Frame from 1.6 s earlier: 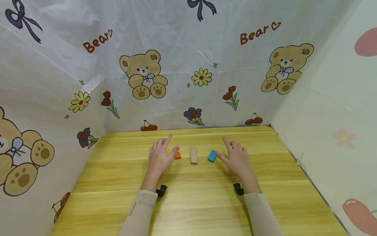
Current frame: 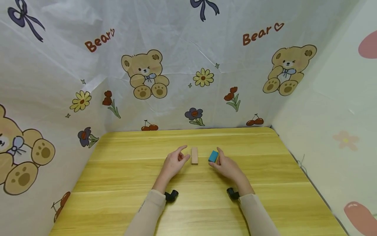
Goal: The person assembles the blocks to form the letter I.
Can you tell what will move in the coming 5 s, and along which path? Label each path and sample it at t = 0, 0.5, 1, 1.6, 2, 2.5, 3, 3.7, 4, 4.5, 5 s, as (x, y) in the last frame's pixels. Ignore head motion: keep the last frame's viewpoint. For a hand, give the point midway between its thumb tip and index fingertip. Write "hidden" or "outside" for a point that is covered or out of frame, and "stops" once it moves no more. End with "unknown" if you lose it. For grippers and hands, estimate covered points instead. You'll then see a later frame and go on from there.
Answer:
blue rectangular block: (214, 156) (214, 156) (214, 156) (214, 156) (213, 157) (214, 157) (213, 158) (211, 157) (209, 156) (205, 159) (200, 164)
left hand: (191, 151) (191, 153) (192, 154) (195, 154) (196, 155) stops
right hand: (216, 155) (215, 156) (215, 157) (216, 157) (217, 157) (217, 158) (217, 158) (214, 158) (212, 158) (207, 161) (202, 166)

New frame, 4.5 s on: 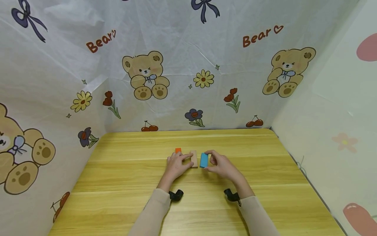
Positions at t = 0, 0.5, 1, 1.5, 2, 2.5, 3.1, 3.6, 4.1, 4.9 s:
blue rectangular block: (204, 160) (200, 165) (198, 169) (196, 172) (196, 173) (196, 174) (195, 173) (195, 174) (196, 175) (196, 179)
right hand: (207, 162) (202, 167) (200, 171) (198, 174) (198, 175) (197, 176) (198, 176) (197, 176) (198, 177) (197, 170)

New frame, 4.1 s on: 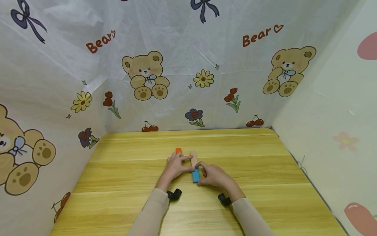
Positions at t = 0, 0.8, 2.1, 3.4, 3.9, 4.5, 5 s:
left hand: (196, 163) (197, 166) (189, 155) (180, 151) (180, 151) (180, 150) (186, 149)

